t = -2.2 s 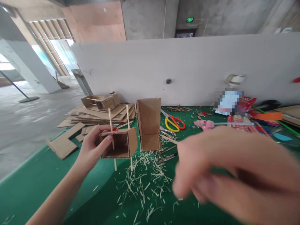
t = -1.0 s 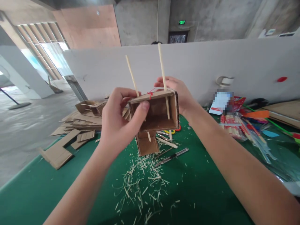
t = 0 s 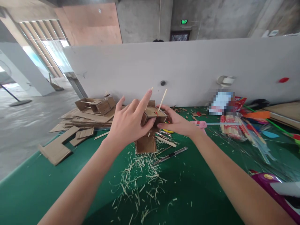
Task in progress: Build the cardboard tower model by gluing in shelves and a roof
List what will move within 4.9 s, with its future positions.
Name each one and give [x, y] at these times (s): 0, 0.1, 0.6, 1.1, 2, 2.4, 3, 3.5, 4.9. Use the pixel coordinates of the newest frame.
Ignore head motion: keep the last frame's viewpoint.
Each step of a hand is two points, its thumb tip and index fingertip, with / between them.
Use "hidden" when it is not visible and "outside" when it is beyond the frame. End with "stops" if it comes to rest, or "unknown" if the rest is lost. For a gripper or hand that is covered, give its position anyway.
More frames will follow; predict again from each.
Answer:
cardboard shelf box with two sticks: [154, 120] [152, 122] [147, 127] [145, 133] stops
left hand: [151, 117]/[151, 90] [152, 120]/[150, 91] [146, 122]/[143, 88] [138, 107]/[140, 103] [138, 113]/[140, 114] [137, 112]/[140, 113] [138, 113]/[141, 115] [138, 112]/[139, 115] [134, 113]/[135, 116]
right hand: [158, 125]/[155, 106] [156, 125]/[154, 108] [155, 132]/[154, 112] [152, 142]/[152, 122] [154, 140]/[150, 121] [154, 121]/[149, 104] [156, 119]/[148, 108] [155, 119]/[147, 107] [152, 134]/[145, 112]

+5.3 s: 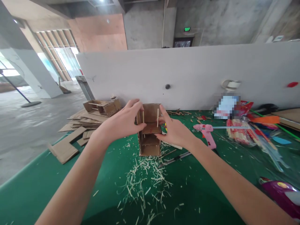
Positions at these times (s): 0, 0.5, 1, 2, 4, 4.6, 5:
pink hot glue gun: [206, 132] [206, 132] [206, 132] [206, 132] [201, 128] [172, 145] [169, 145]
right hand: [157, 134]/[159, 105] [156, 135]/[158, 106] [157, 134]/[156, 108] [158, 130]/[154, 107] [199, 136]/[199, 134] [171, 150]/[161, 145] [169, 151]/[159, 144]

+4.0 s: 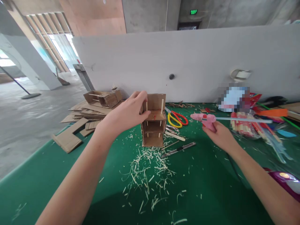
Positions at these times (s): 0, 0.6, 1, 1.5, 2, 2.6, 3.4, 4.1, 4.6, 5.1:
pink hot glue gun: [206, 120] [177, 136] [174, 137] [174, 137] [174, 137] [174, 138] [175, 136] [175, 134] [175, 133] [177, 135]
left hand: [148, 112]/[146, 106] [150, 111]/[146, 106] [151, 112]/[146, 106] [150, 113]/[146, 106] [149, 112]/[146, 105] [145, 110]/[147, 102] [141, 110]/[148, 100] [144, 109]/[149, 100] [144, 109]/[149, 100] [144, 109]/[148, 102]
right hand: [203, 128]/[202, 126] [175, 141]/[165, 136] [173, 142]/[162, 135] [173, 143]/[163, 135] [174, 143]/[164, 136] [174, 142]/[164, 136] [174, 141]/[173, 143] [174, 138]/[175, 142] [173, 137]/[182, 144] [175, 139]/[179, 146]

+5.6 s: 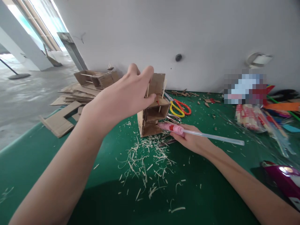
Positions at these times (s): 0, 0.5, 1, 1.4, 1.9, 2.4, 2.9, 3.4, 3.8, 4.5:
pink hot glue gun: [173, 129] [166, 130] [168, 128] [168, 128] [170, 126] [171, 127] [172, 127] [173, 126] [172, 126] [175, 125]
left hand: [153, 97]/[151, 88] [154, 96]/[149, 89] [151, 97]/[147, 89] [153, 97]/[148, 90] [150, 97]/[147, 90] [150, 97]/[147, 90] [148, 97]/[147, 88] [149, 97]/[147, 91] [148, 96]/[148, 90] [145, 96]/[147, 86]
right hand: [172, 133]/[168, 128] [166, 132]/[169, 133] [168, 132]/[165, 131] [167, 132]/[163, 127] [168, 131]/[165, 128] [168, 132]/[162, 125] [170, 132]/[164, 127] [171, 132]/[167, 130] [172, 131]/[171, 134] [173, 130]/[182, 138]

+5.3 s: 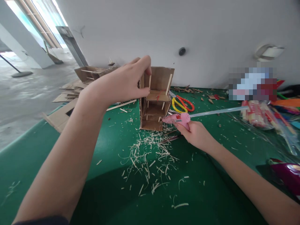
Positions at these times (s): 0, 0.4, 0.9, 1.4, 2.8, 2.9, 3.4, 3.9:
pink hot glue gun: [180, 119] [180, 120] [178, 124] [174, 127] [192, 116] [200, 113] [210, 107] hidden
right hand: [177, 124]/[190, 133] [177, 125]/[190, 133] [176, 129]/[174, 132] [173, 131]/[169, 129] [187, 121]/[196, 131] [193, 118]/[202, 127] [205, 108]/[201, 118] unknown

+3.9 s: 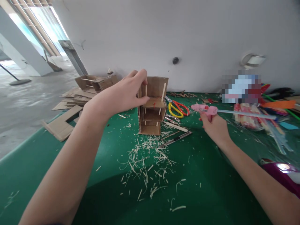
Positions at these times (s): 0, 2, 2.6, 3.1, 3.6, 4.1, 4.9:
thin dark pencil: [170, 135] [170, 135] [170, 135] [170, 135] hidden hidden [175, 120]

